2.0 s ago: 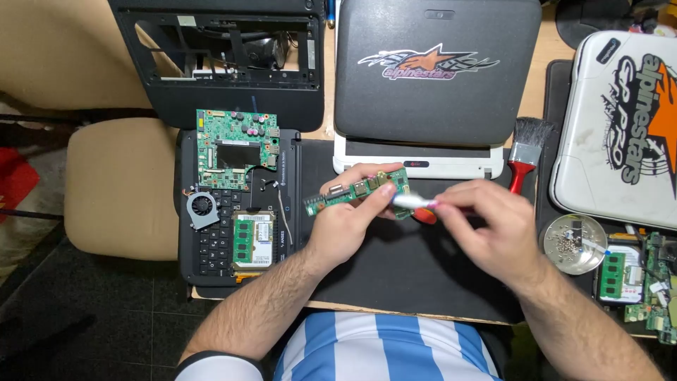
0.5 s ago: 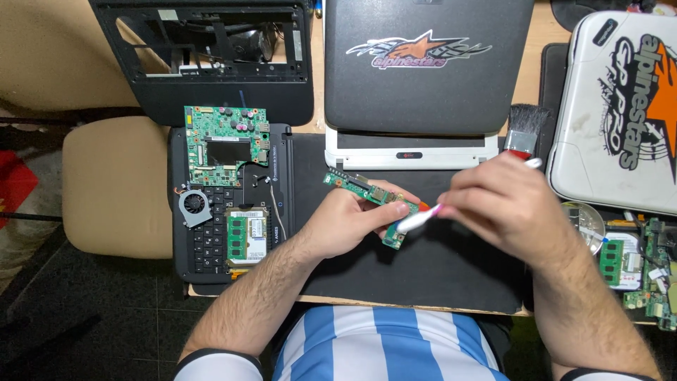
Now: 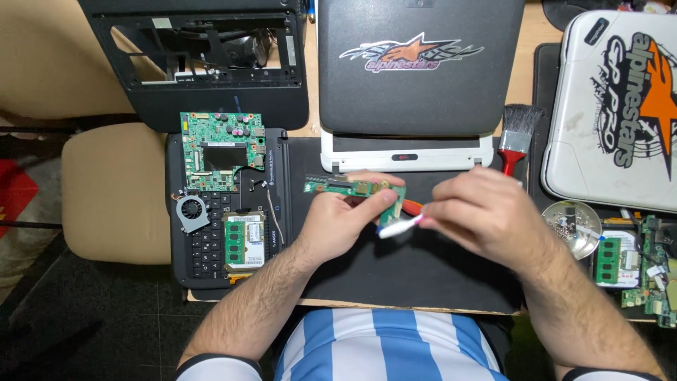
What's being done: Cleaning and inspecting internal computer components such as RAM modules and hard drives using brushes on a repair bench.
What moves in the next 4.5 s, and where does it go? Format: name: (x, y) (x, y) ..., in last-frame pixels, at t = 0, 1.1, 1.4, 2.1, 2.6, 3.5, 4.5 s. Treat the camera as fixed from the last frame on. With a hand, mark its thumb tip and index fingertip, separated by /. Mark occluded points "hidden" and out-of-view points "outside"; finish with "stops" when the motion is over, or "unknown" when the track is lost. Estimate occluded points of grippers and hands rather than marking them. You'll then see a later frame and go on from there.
L-shaped green port circuit board: (360, 189) (345, 184) (335, 181) (354, 189) (366, 189) (362, 186) (364, 195)
white and pink toothbrush: (439, 214) (432, 209) (431, 207) (426, 254) stops
red-handled paintbrush: (510, 159) (510, 159) (510, 159) (510, 159) (514, 164) (518, 212) (504, 218)
left hand: (393, 192)/(401, 186) (377, 179)/(374, 153) (362, 173)/(357, 150) (382, 188)/(382, 167) (398, 194)/(398, 179) (392, 191)/(396, 176) (398, 198)/(402, 185)
right hand: (417, 227)/(429, 211) (422, 205)/(414, 199) (420, 204)/(415, 201) (432, 200)/(441, 188) (504, 185)/(526, 167) (493, 222)/(530, 191) (483, 220)/(513, 209)

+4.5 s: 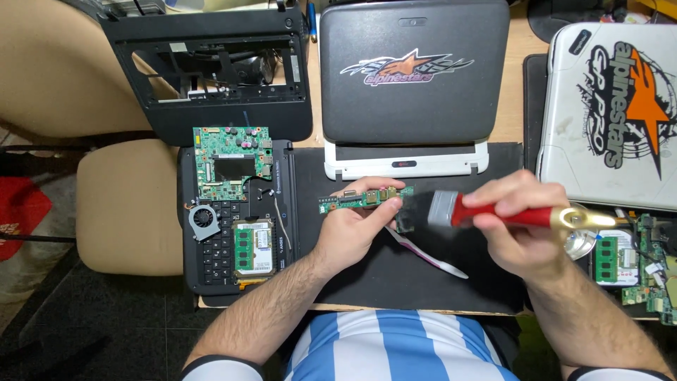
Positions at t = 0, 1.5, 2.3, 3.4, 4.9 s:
red-handled paintbrush: (497, 214) (497, 207) (490, 221) (518, 211) (497, 197)
right hand: (479, 217)/(506, 206) (474, 209)/(500, 200) (477, 227)/(497, 216) (509, 219)/(528, 207) (478, 195)/(505, 189)

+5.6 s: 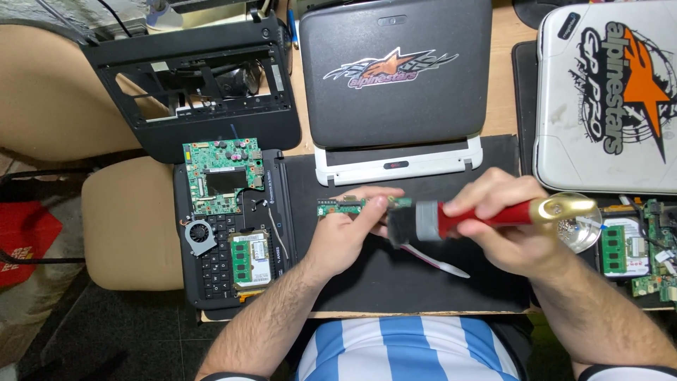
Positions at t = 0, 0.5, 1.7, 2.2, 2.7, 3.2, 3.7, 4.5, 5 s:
L-shaped green port circuit board: (362, 206) (359, 204) (353, 197) (347, 201) (349, 202) (352, 203) (355, 204) (363, 207) (360, 200)
red-handled paintbrush: (481, 216) (501, 187) (493, 192) (490, 203) (479, 201) (471, 211) (495, 206) (495, 192) (523, 144)
left hand: (383, 199)/(402, 196) (375, 193)/(395, 191) (383, 202)/(384, 181) (375, 194)/(372, 178) (379, 197)/(375, 183) (379, 199)/(381, 182) (386, 202)/(388, 189) (391, 209)/(400, 196) (385, 205)/(396, 192)
right hand: (461, 227)/(482, 211) (485, 182)/(520, 176) (492, 195)/(513, 182) (465, 205)/(493, 190) (455, 200)/(480, 188) (440, 212)/(465, 202) (479, 210)/(493, 198) (478, 190)/(500, 184) (515, 132)/(586, 66)

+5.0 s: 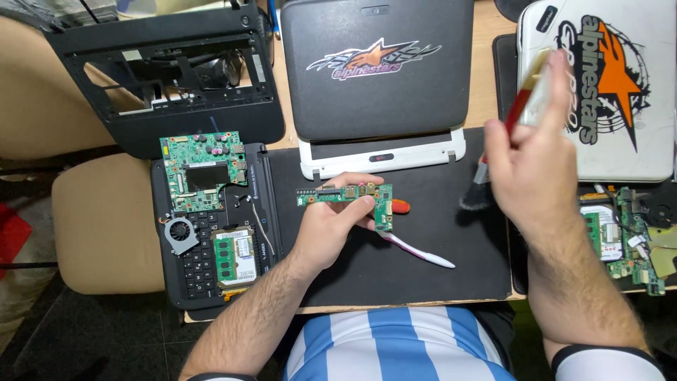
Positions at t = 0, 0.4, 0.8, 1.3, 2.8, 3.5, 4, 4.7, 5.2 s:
L-shaped green port circuit board: (346, 194) (350, 191) (362, 197) (382, 204) (382, 193) (398, 172) (377, 201) (247, 185) (240, 180)
red-handled paintbrush: (505, 135) (472, 154) stops
left hand: (371, 198)/(382, 185) (374, 195)/(384, 178) (385, 206)/(384, 195) (391, 223)/(382, 186) (353, 200)/(362, 191) (364, 197)/(341, 165) (323, 226)/(324, 221) (223, 202)/(214, 191) (214, 186)/(216, 180)
right hand: (497, 124)/(563, 59) (462, 147)/(476, 101) (397, 207)/(391, 197) (415, 190)/(414, 197) (420, 199)/(419, 167) (430, 179)/(440, 165) (416, 224)/(400, 189) (395, 216)/(385, 192) (394, 216)/(387, 201)

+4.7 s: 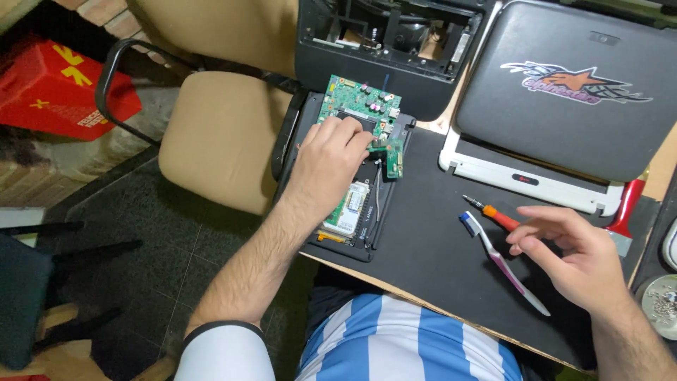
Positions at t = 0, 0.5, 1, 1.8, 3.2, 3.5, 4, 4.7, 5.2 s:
white and pink toothbrush: (502, 266) (502, 266) (502, 266) (502, 266) (538, 233) stops
green RAM module: (336, 211) (336, 211) (335, 201) (398, 209) (505, 189) (508, 188) (509, 189) (502, 173) (511, 193)
left hand: (363, 154)/(366, 141) (360, 137)/(368, 132) (344, 202)/(335, 182) (402, 216)/(400, 209) (508, 189)/(503, 172) (507, 186)/(506, 170) (509, 186)/(506, 169) (507, 170)/(507, 153) (511, 190)/(510, 171)
right hand: (521, 240)/(521, 214) (519, 240)/(517, 222) (510, 240)/(508, 235) (513, 241)/(520, 233) (544, 229)/(550, 208) (542, 229)/(537, 218) (537, 226)/(535, 219) (536, 225)/(535, 223) (540, 221)/(537, 219)

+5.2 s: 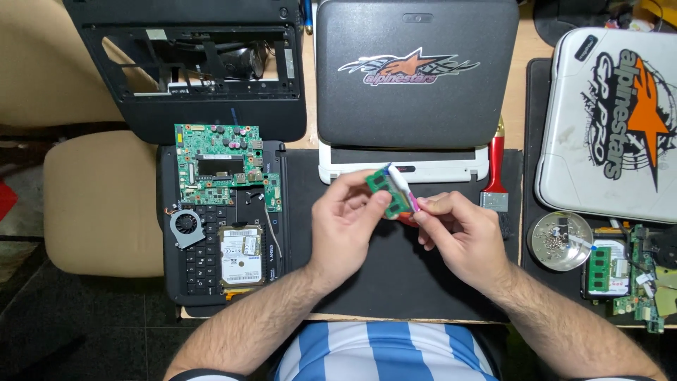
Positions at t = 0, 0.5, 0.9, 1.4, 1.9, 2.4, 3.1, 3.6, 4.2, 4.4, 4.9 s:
white and pink toothbrush: (424, 217) (424, 220) (429, 216) (426, 219) (428, 222) (432, 215) (423, 215) (423, 216) (420, 218) (424, 218) (436, 205)
green RAM module: (388, 193) (363, 177) (385, 190) (376, 185) (365, 179) (377, 186) (381, 187) (374, 182) (364, 178) (388, 194) (383, 191)
left hand: (382, 194)/(378, 174) (362, 180)/(355, 160) (382, 195)/(377, 174) (375, 187)/(370, 167) (363, 180)/(358, 160) (376, 187)/(370, 167) (379, 186)/(374, 166) (372, 183)/(368, 165) (362, 178)/(357, 160) (383, 195)/(377, 176) (378, 189)/(375, 175)
right hand: (420, 212)/(417, 212) (416, 217)/(414, 217) (421, 210)/(425, 212) (419, 210)/(418, 212) (417, 215)/(416, 215) (425, 208)/(420, 205) (419, 206)/(416, 209) (415, 208)/(415, 213) (414, 212)/(414, 216) (419, 206)/(419, 213) (426, 199)/(428, 203)

